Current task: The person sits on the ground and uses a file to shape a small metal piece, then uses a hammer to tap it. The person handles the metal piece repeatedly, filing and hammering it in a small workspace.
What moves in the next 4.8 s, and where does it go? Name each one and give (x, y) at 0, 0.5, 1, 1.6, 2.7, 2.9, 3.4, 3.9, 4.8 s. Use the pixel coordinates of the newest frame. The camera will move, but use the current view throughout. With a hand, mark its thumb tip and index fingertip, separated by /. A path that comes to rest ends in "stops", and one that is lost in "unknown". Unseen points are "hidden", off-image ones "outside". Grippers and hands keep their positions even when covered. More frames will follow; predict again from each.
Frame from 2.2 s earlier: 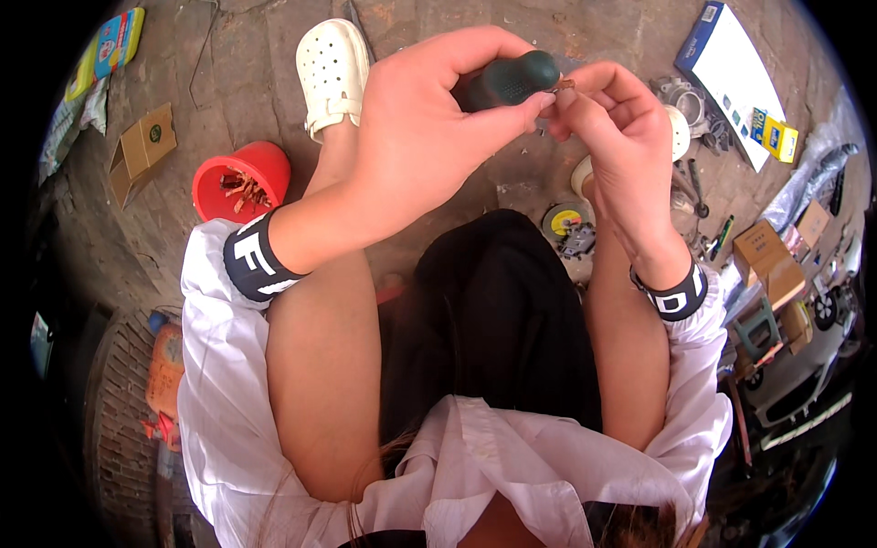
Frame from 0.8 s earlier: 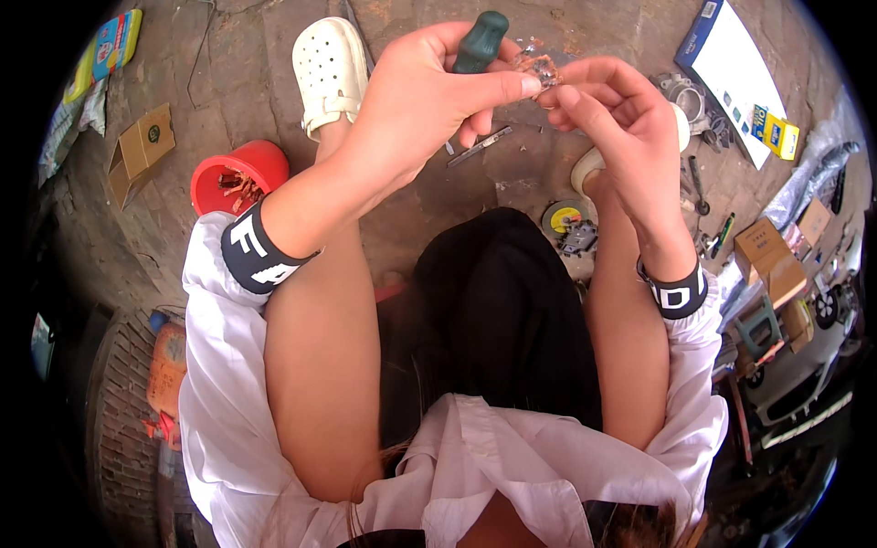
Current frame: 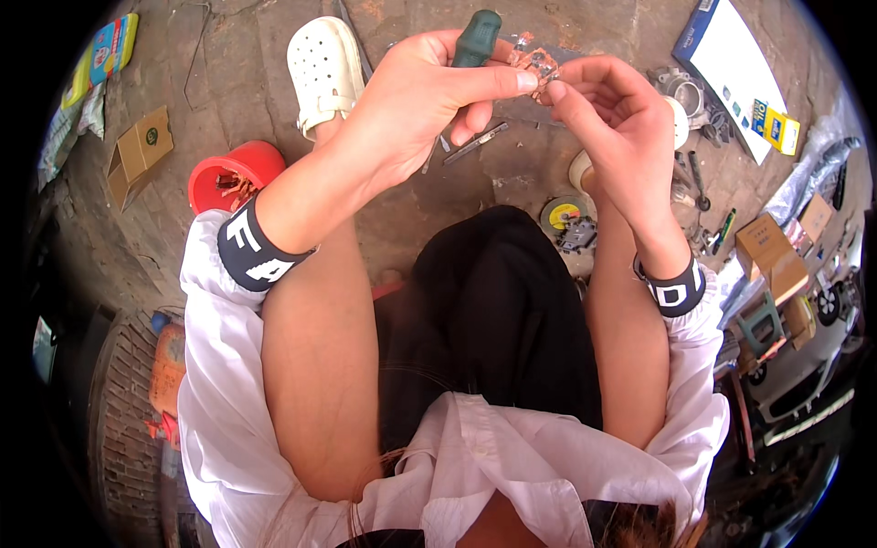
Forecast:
small copper metal piece: (534, 63) (537, 65) (532, 53) (542, 57) (535, 53) (532, 60) (519, 51) (548, 72) (549, 74)
left hand: (537, 73)/(532, 72) (535, 78)/(529, 82) (529, 69)/(514, 64) (538, 81)/(516, 68) (543, 70)/(524, 64) (547, 78)/(522, 68) (518, 77)/(506, 61) (551, 91)/(539, 72) (544, 80)/(536, 75)
right hand: (552, 89)/(554, 80) (557, 89)/(553, 78) (548, 89)/(548, 87) (563, 82)/(550, 80) (545, 90)/(548, 84) (545, 98)/(545, 91) (548, 83)/(546, 83) (572, 74)/(551, 87) (568, 78)/(562, 64)

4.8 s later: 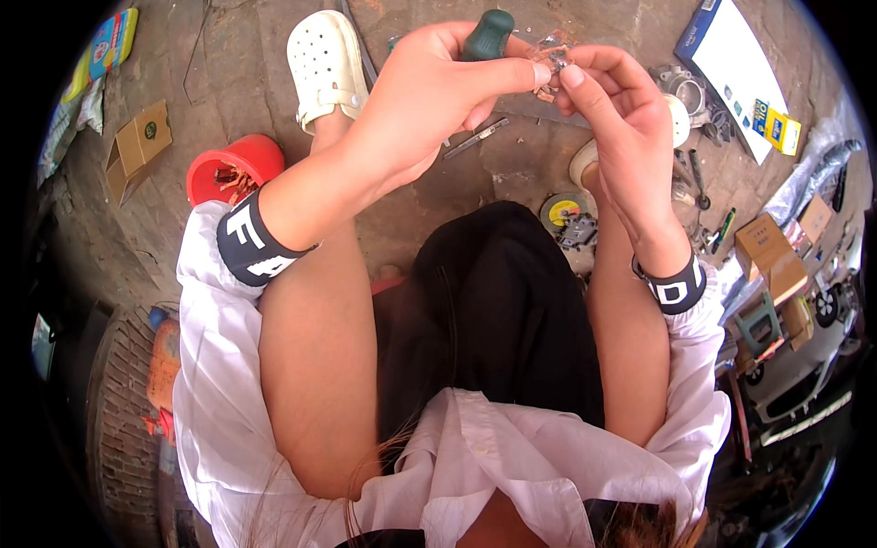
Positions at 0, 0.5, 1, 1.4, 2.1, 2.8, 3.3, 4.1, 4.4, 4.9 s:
dark green-handled screwdriver: (484, 45) (481, 46) (487, 55) (490, 56) (486, 53) (502, 68) (476, 54) (471, 44) (459, 38) (458, 46)
small copper metal piece: (551, 68) (549, 65) (555, 70) (551, 71) (545, 70) (555, 86) (507, 63) (493, 50) stops
left hand: (546, 74)/(538, 69) (543, 77)/(535, 70) (551, 88)/(537, 81) (552, 82)/(539, 76) (537, 79)/(526, 76) (537, 105)/(528, 91) (493, 74)/(488, 58) (478, 55)/(477, 40) (470, 47)/(466, 19) (463, 60)/(467, 34)
right hand: (570, 73)/(564, 59) (565, 75)/(565, 53) (565, 83)/(570, 60) (561, 89)/(569, 58) (550, 83)/(545, 83) (563, 106)/(555, 93) (530, 80)/(527, 57) (505, 51)/(514, 49) stops

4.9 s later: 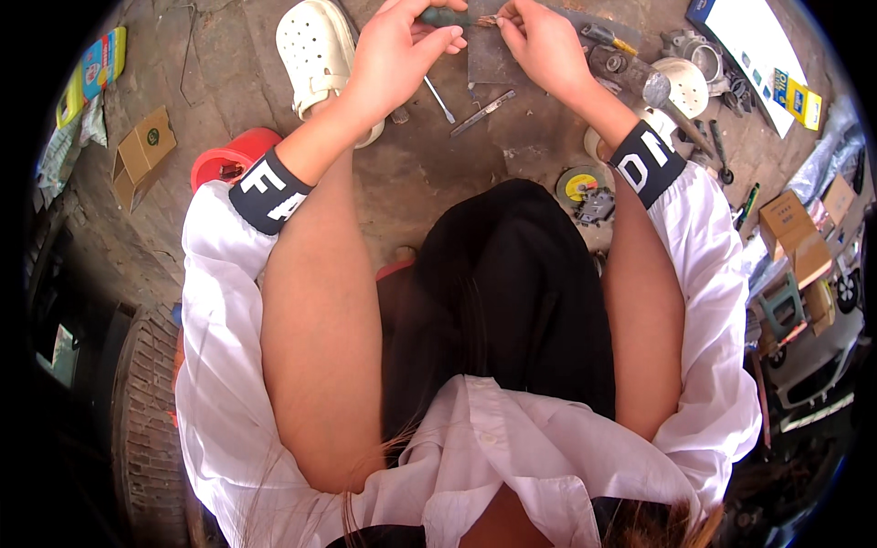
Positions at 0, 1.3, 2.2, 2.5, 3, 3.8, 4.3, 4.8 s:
dark green-handled screwdriver: (449, 18) (464, 31) (467, 36) (467, 33) (475, 33) (496, 37) (511, 49) (495, 44)
steel hammer with dark handle: (669, 108) (669, 108) (669, 108) (669, 108) (669, 108) (651, 102) (635, 170) (612, 159)
left hand: (457, 32)/(458, 5) (470, 45)/(485, 16) (466, 50)/(488, 22) (466, 50)/(487, 21) (479, 39)/(497, 16) (493, 48)/(511, 27) (492, 54)/(518, 36) (487, 48)/(505, 29)
right hand: (506, 19)/(512, 20) (505, 19)/(514, 19) (504, 20)/(513, 20) (504, 20)/(513, 20) (519, 58)/(522, 30) (645, 108)/(660, 95) (622, 163)/(634, 132) (615, 169)/(628, 140)

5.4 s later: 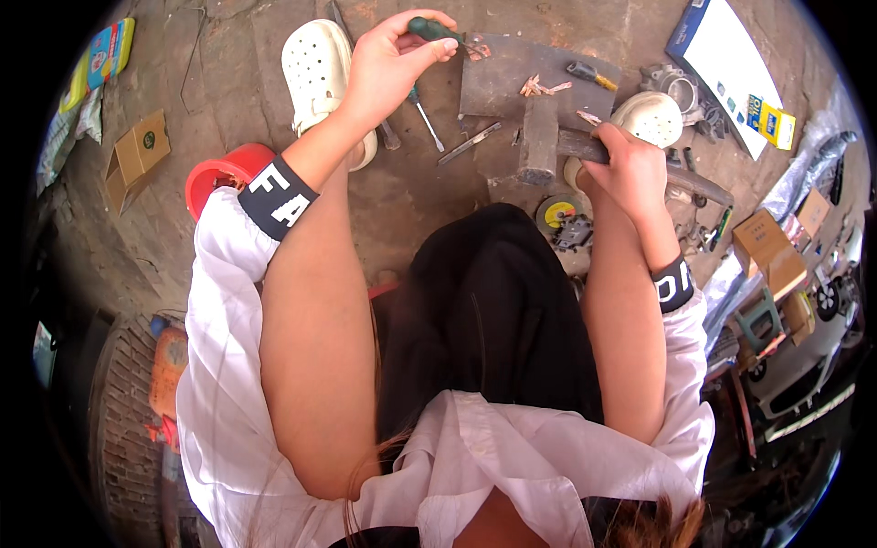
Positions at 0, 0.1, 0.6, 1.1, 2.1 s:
dark green-handled screwdriver: (438, 32) (436, 31) (453, 36) (460, 47) (461, 53)
steel hammer with dark handle: (578, 145) (580, 132) (586, 125) (571, 131) (571, 131)
left hand: (447, 46)/(449, 26) (448, 47)/(449, 25) (463, 52)/(464, 28) (466, 63)/(476, 38) (463, 68)/(479, 43)
right hand: (590, 159)/(601, 141) (593, 146)/(603, 130) (605, 136)/(609, 115) (535, 80)/(537, 54) (500, 55)/(504, 51)

